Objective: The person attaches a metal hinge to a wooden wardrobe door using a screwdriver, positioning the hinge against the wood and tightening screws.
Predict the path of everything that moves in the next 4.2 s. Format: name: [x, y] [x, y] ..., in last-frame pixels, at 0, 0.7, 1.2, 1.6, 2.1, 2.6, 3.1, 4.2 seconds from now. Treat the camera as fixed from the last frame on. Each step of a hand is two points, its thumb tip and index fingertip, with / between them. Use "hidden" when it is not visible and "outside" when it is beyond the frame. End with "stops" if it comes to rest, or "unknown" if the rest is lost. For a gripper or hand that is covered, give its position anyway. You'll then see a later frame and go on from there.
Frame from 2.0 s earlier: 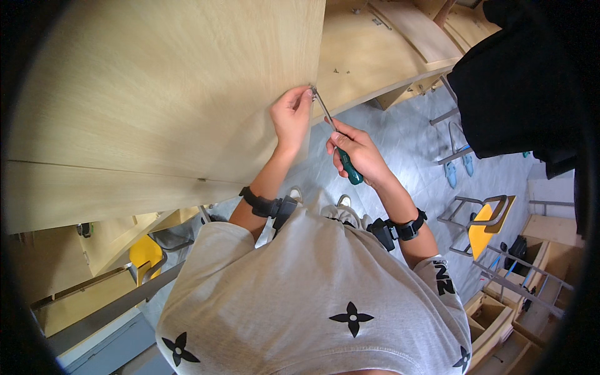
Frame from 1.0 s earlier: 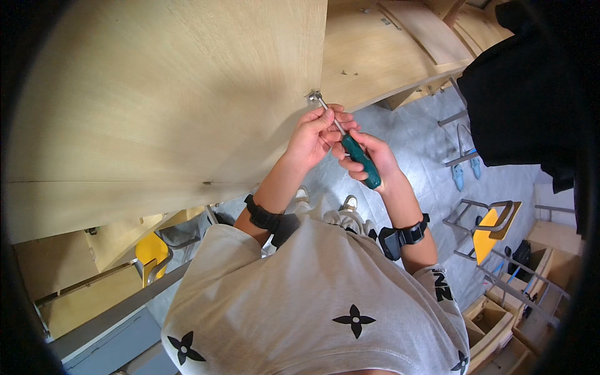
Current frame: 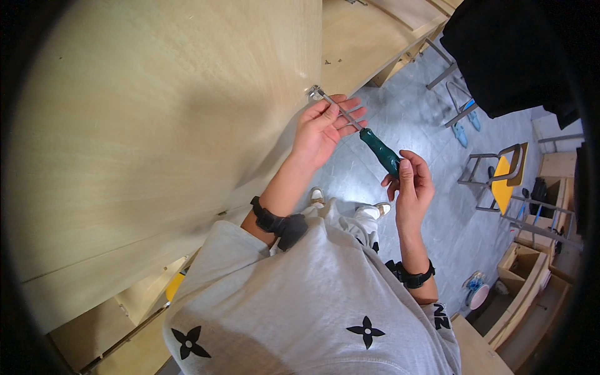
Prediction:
left hand: [334, 101]/[342, 101] [344, 102]/[350, 101] [341, 98]/[346, 94] [339, 97]/[342, 94] [338, 101]/[343, 98] [340, 100]/[345, 101] [347, 102]/[350, 100] [339, 103]/[343, 103]
right hand: [397, 163]/[399, 155] [395, 165]/[398, 154] [403, 150]/[391, 145] [372, 212]/[371, 210] [364, 222]/[370, 222] [320, 213]/[326, 206] [393, 152]/[383, 147] [373, 159]/[377, 136]

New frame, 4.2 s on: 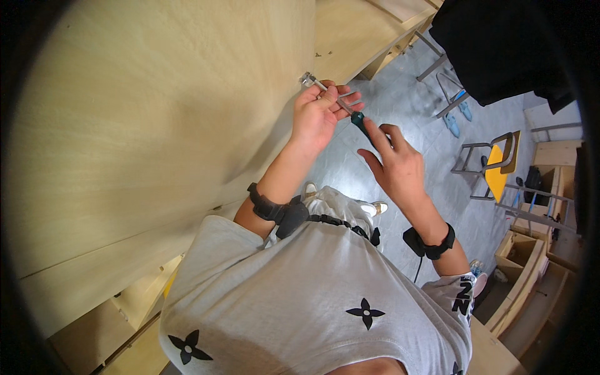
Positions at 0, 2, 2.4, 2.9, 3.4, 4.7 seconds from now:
green-handled screwdriver: [358, 119] [363, 115] [359, 122] [358, 120] [359, 114] [375, 159]
left hand: [333, 85]/[338, 86] [328, 84]/[334, 83] [324, 82]/[332, 85] [328, 83]/[334, 90] [323, 77]/[330, 85] [306, 94]/[320, 89]
right hand: [370, 142]/[375, 117] [376, 132]/[364, 115] [369, 139]/[361, 110] [371, 137]/[363, 108] [366, 135]/[358, 104] [389, 191]/[384, 187]

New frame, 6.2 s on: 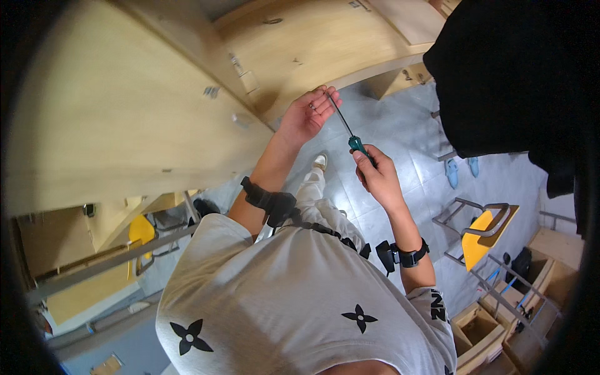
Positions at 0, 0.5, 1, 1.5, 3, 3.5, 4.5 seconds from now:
green-handled screwdriver: [354, 142] [303, 174] [256, 169] [251, 142] [243, 143] [237, 144] [247, 138]
left hand: [319, 90]/[326, 85] [267, 118]/[273, 113] [236, 115]/[242, 112] [229, 97]/[235, 96] [222, 100]/[234, 97] [223, 109]/[236, 109] [236, 106]/[243, 105]
right hand: [358, 150]/[356, 158] [306, 186]/[309, 193] [263, 175]/[256, 182] [250, 152]/[257, 157] [244, 149]/[235, 154] [240, 168]/[250, 157] [247, 163]/[251, 155]

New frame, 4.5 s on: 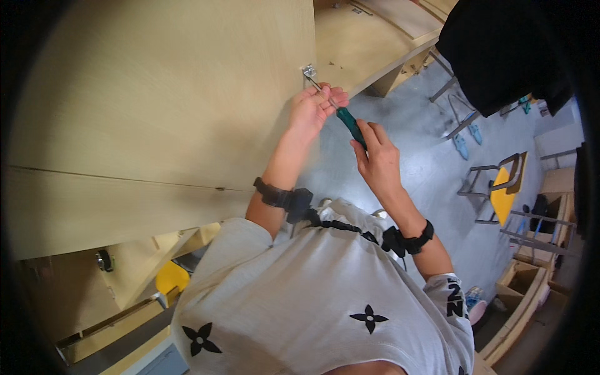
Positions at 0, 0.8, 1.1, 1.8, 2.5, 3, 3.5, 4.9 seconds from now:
green-handled screwdriver: [344, 115] [340, 115] [346, 113] [346, 115] [345, 112] [342, 119] [340, 116] [427, 109]
left hand: [325, 87]/[330, 86] [316, 83]/[322, 82] [315, 81]/[322, 82] [313, 80]/[322, 79] [312, 80]/[320, 80] [316, 81]/[322, 79] [311, 78]/[317, 77] [325, 76]/[320, 78]
right hand: [355, 136]/[348, 133] [346, 130]/[352, 109] [346, 132]/[350, 111] [349, 136]/[350, 110] [353, 128]/[351, 103] [346, 128]/[346, 106] [343, 130]/[334, 124] [434, 120]/[431, 109]

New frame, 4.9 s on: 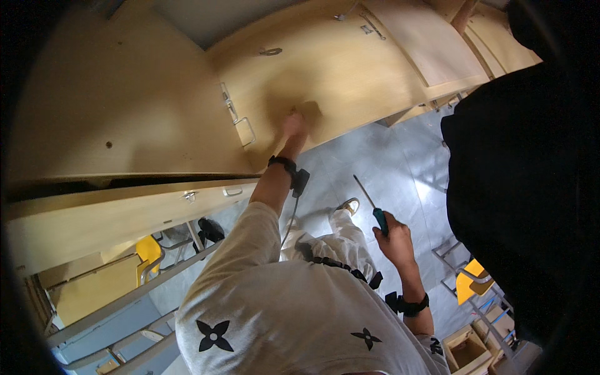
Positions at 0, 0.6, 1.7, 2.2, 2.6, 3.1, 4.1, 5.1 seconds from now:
green-handled screwdriver: [378, 213] [310, 213] [249, 261] [250, 251] [234, 235] [231, 229] [227, 231] [235, 231]
small metal screw: hidden [284, 152] [223, 200] [226, 194] [212, 176] stops
left hand: [302, 114]/[298, 115] [274, 151]/[283, 148] [217, 196]/[221, 192] [219, 189]/[224, 185] [207, 176]/[216, 171] [209, 170]/[218, 166] [212, 195]/[226, 197] [221, 201]/[231, 197]
right hand: [377, 230]/[383, 214] [308, 226]/[312, 215] [254, 269]/[249, 263] [252, 263]/[253, 255] [234, 248]/[243, 241] [231, 239]/[241, 242] [232, 240]/[236, 237] [246, 264]/[257, 252]

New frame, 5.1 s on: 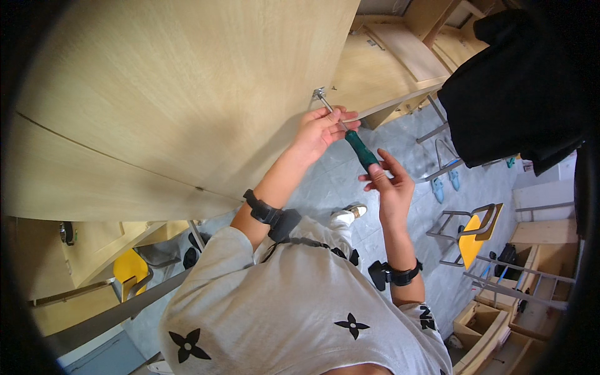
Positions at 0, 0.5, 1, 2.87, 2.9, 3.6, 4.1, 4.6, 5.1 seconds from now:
left hand: [339, 110]/[344, 110] [333, 108]/[339, 106] stops
right hand: [374, 164]/[379, 152] [363, 167]/[362, 153] [351, 155]/[361, 133] [355, 153]/[357, 140] [356, 156]/[359, 138] [361, 148]/[357, 135] [351, 156]/[350, 143] [361, 159]/[360, 139] [347, 155]/[350, 142]

